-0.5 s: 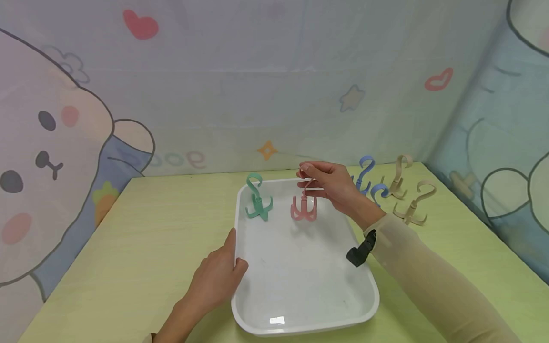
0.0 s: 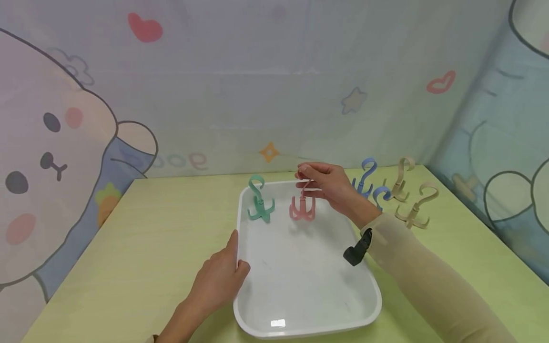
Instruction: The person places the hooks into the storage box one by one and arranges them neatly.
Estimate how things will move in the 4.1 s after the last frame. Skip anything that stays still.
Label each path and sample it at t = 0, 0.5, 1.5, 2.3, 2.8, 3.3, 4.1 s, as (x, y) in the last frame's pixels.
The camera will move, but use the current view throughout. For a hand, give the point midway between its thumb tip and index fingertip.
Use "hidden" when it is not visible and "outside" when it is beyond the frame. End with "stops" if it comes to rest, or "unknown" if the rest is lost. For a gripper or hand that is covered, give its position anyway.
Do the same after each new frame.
right hand: (296, 169) (295, 170) (294, 173) (294, 174) (295, 176) (299, 174) (309, 163)

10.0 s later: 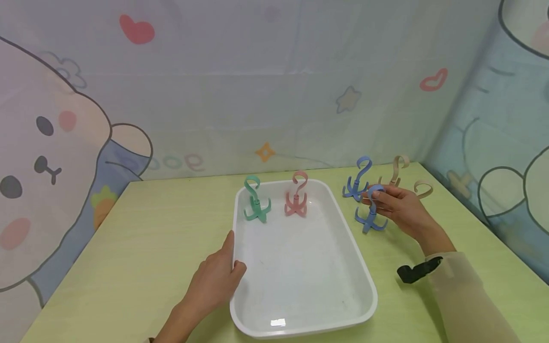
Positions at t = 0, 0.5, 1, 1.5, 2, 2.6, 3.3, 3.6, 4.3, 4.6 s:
blue plastic hook: (372, 213) (374, 216) (375, 217) (374, 216) (374, 213) (371, 208) (356, 204) (348, 202) (326, 205) (314, 206)
right hand: (363, 192) (363, 191) (365, 189) (365, 186) (365, 181) (364, 175) (349, 169) (336, 165) (313, 169) (301, 170)

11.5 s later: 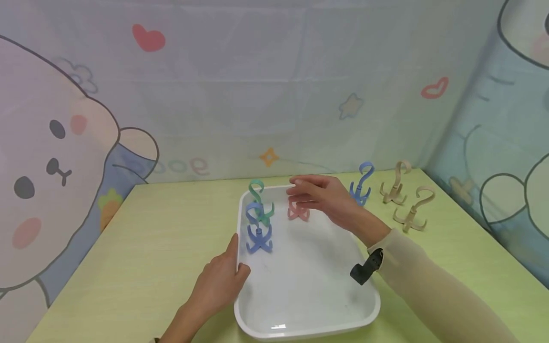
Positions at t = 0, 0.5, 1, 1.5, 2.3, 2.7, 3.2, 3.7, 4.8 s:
right hand: (291, 183) (307, 179) (324, 174) (341, 175) (357, 181) (363, 182) (374, 183) (385, 184) (406, 184)

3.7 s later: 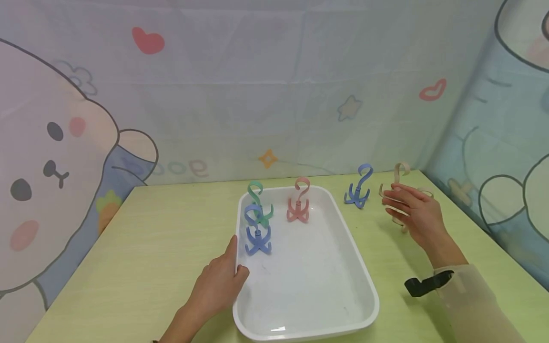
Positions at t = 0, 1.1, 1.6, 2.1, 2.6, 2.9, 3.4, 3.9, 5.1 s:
beige plastic hook: (409, 215) (409, 215) (409, 215) (409, 215) (409, 215) (410, 214) (409, 215) (407, 215) (392, 218)
right hand: (384, 186) (405, 185) (419, 187) (438, 191) (432, 189) (425, 189) (412, 191) (409, 192) (398, 184)

